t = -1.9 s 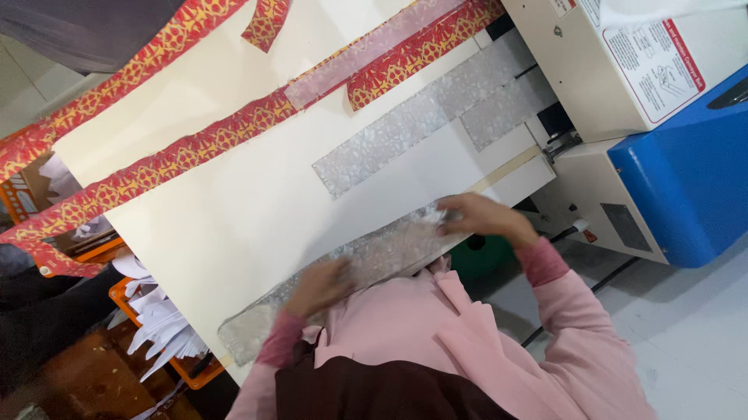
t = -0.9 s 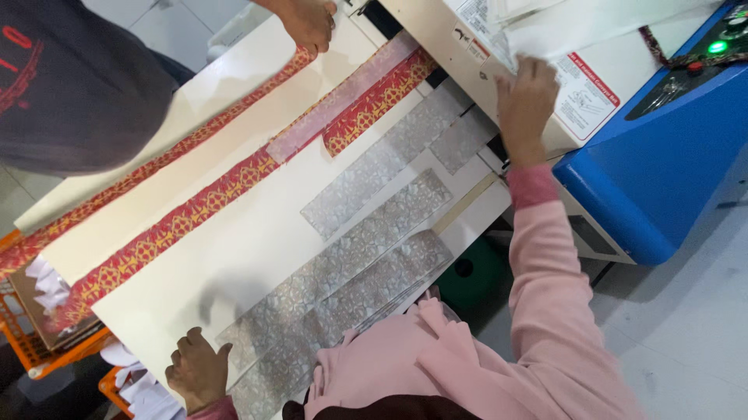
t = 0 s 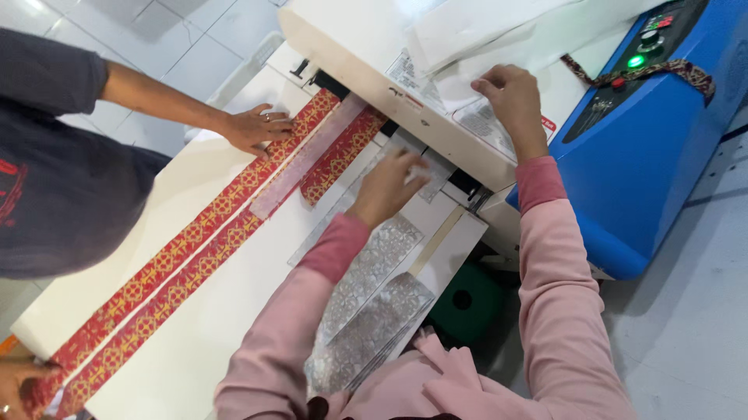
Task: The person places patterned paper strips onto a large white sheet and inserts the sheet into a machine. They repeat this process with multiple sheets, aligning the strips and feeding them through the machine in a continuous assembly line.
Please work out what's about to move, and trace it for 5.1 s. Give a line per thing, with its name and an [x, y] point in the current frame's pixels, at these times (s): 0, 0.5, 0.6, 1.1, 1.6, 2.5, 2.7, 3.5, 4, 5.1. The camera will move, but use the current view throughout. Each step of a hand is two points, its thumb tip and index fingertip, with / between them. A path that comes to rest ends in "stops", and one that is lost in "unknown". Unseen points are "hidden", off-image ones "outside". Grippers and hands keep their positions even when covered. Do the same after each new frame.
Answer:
grey patterned strip: [356, 276] [356, 276] [356, 276] [356, 276] [356, 276] [356, 276] [356, 276] [356, 276] [356, 276] [400, 247]
translucent white strip: [543, 49] [540, 48] [535, 51] [532, 54] [551, 42] [350, 302] [345, 311] [371, 272] [363, 274] [410, 245]
left hand: [426, 181]/[423, 168] [433, 120]/[426, 105] [427, 118]/[420, 106] [441, 90]/[432, 94] [473, 81]/[469, 71] [235, 406]/[233, 402] [248, 417]/outside [281, 380]/[255, 387] [274, 384]/[244, 393] [362, 347]/[345, 328]
right hand: [476, 83]/[481, 81] [452, 105]/[462, 95] [446, 103]/[454, 96] [465, 128]/[474, 114] [488, 109]/[441, 113] [450, 199]/[450, 196] [434, 214]/[436, 209] [453, 178]/[457, 157] [448, 180]/[454, 161] [438, 170]/[481, 142]

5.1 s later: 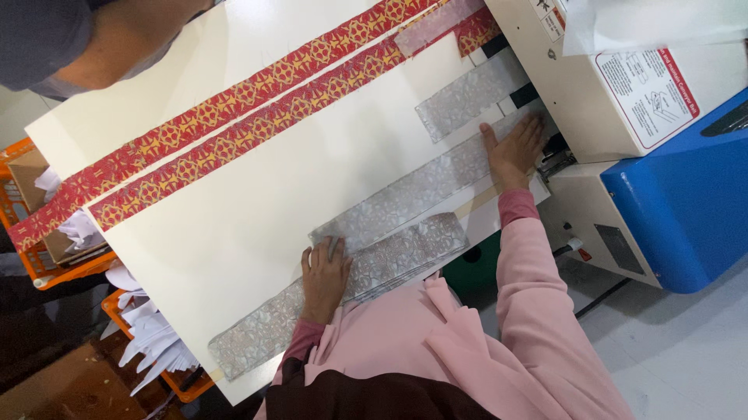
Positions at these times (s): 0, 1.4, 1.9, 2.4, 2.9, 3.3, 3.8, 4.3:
grey patterned strip: [427, 187] [382, 198] stops
translucent white strip: [427, 187] [382, 198] stops
grey patterned strip: [362, 274] [362, 274] [362, 274] [362, 274] [324, 304] [340, 279] [286, 226] [274, 217]
left hand: [350, 259]/[340, 238] [364, 265]/[359, 258] [363, 264]/[360, 258] [362, 271]/[356, 262] [355, 294]/[351, 285] [269, 328]/[268, 304] [189, 280]/[178, 275] [194, 268]/[167, 248]
right hand: [481, 123]/[535, 110] [445, 228]/[446, 216] [407, 235]/[405, 212] [392, 245]/[384, 224] [379, 287]/[372, 275] [413, 240]/[420, 228] [381, 159]/[391, 137] [456, 102]/[476, 81]

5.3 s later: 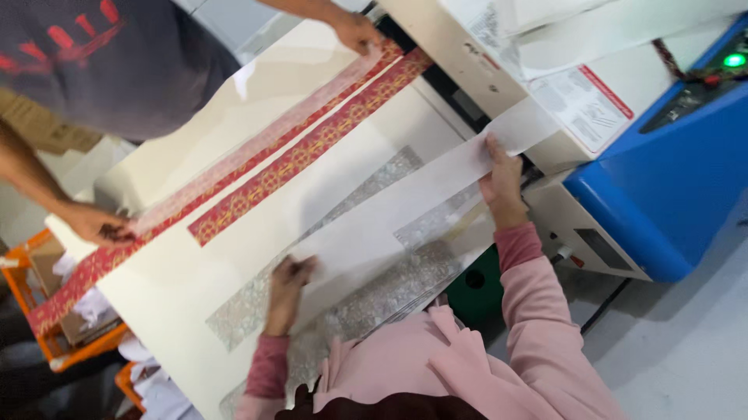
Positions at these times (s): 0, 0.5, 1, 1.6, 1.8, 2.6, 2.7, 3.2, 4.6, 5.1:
grey patterned strip: [313, 239] [313, 239] [313, 239] [313, 239] [313, 239] [358, 198] [367, 189] [381, 181] [385, 176] [379, 185]
translucent white strip: [403, 204] [324, 238] [311, 235] [312, 230] [315, 229] [357, 198] [367, 189] [381, 181] [385, 176] [379, 186]
left hand: [312, 262]/[310, 270] [236, 321]/[237, 326] [226, 324]/[210, 324] [220, 317]/[196, 322] [220, 318]/[196, 322] [299, 288]/[285, 271] [312, 278]/[297, 261] [333, 263]/[315, 241] [328, 283]/[308, 257] [316, 287]/[304, 271]
right hand: [489, 137]/[486, 133] [420, 150]/[424, 146] [405, 157]/[412, 140] [395, 154]/[403, 137] [396, 155]/[403, 138] [391, 153]/[429, 124] [399, 143]/[441, 115] [414, 135]/[452, 108] [337, 258]/[331, 225] [319, 280]/[316, 242]

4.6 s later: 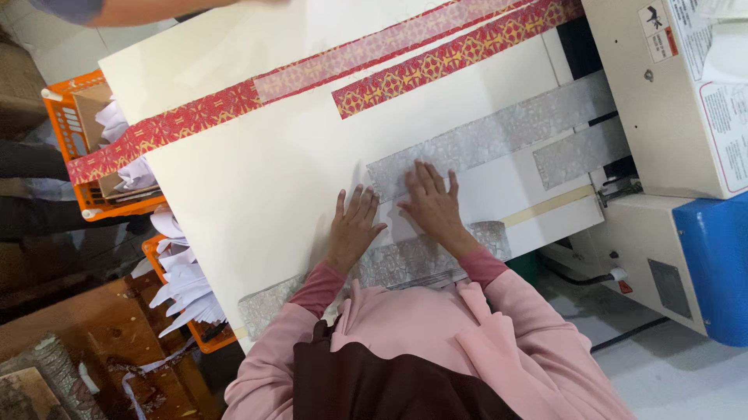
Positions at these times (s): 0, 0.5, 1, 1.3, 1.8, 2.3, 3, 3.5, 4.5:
grey patterned strip: [491, 138] [481, 146] [482, 138] [482, 138] [471, 143] [428, 114] stops
translucent white strip: [491, 138] [481, 146] [482, 138] [482, 138] [471, 143] [428, 114] stops
grey patterned strip: hidden hidden [367, 277] [367, 277] [367, 277] [367, 277] [386, 264] [367, 220] [322, 205]
translucent white strip: hidden hidden hidden hidden hidden hidden hidden [736, 91] [700, 62]
left hand: [385, 227]/[375, 195] [372, 227]/[366, 208] [363, 252]/[358, 245] [364, 252]/[362, 241] [359, 260]/[358, 248] [368, 265]/[360, 262] [309, 292]/[304, 290] [260, 248]/[250, 241] [388, 183]/[393, 163]
right hand: [402, 206]/[410, 170] [376, 221]/[387, 182] [370, 225]/[377, 196] [391, 238]/[394, 215] [465, 114]/[524, 93] [411, 187]/[422, 169] [475, 232]/[481, 222] [481, 180]/[492, 165] [573, 54]/[581, 50]

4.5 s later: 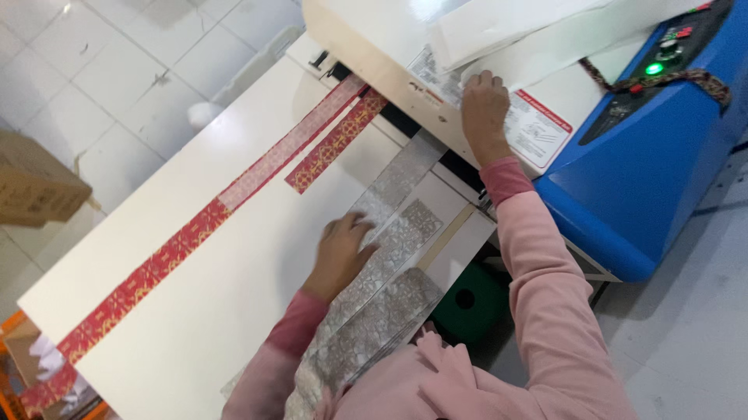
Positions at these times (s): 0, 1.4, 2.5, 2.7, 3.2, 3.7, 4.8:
translucent white strip: [561, 49] [356, 235] [338, 339] [296, 367] [275, 366] [298, 334] [298, 315]
translucent white strip: hidden [360, 233] [314, 255] [209, 302] [170, 391] stops
left hand: [373, 247]/[370, 226] [247, 321]/[249, 321] [266, 280]/[261, 274] [111, 375]/[105, 374] [277, 390]/[263, 331] [208, 415]/[207, 408] [203, 414]/[177, 409]
right hand: [469, 83]/[473, 78] [457, 141]/[456, 134] [371, 301]/[373, 299] [344, 304]/[346, 298] [262, 353]/[261, 347] [374, 241]/[376, 236] [379, 237]/[382, 216]

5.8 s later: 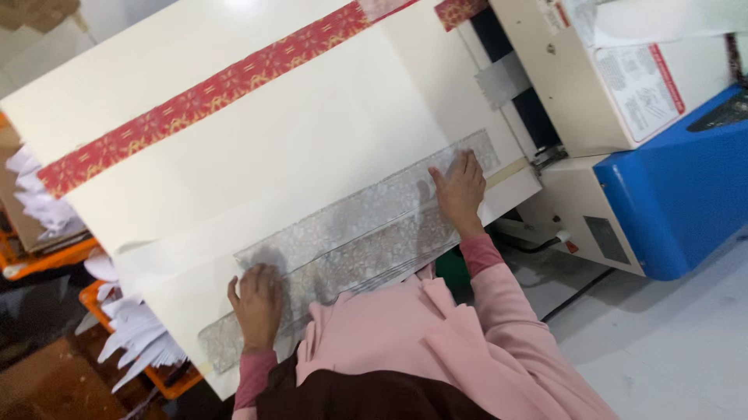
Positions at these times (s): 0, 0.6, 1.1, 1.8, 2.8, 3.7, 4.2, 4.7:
grey patterned strip: [368, 210] [426, 173] [425, 155] stops
translucent white strip: [368, 210] [428, 171] [425, 155] stops
translucent white strip: [216, 243] [216, 243] [216, 243] [216, 243] [216, 243] [249, 243] [281, 226] [299, 154]
grey patterned strip: [345, 271] [345, 271] [345, 271] [345, 271] [324, 123] [175, 120] stops
left hand: [278, 279]/[271, 266] [349, 248]/[344, 227] [356, 258]/[348, 239] [344, 265]/[340, 256] [224, 161]/[213, 161] [242, 260]/[238, 253] [204, 278]/[189, 263] [180, 201]/[160, 184]
right hand: [434, 169]/[464, 150] [484, 111]/[534, 100] [464, 164]/[481, 151] [400, 248]/[388, 224] [435, 69]/[445, 52] [286, 215]/[279, 190] [345, 176]/[347, 173] [419, 105]/[436, 83]

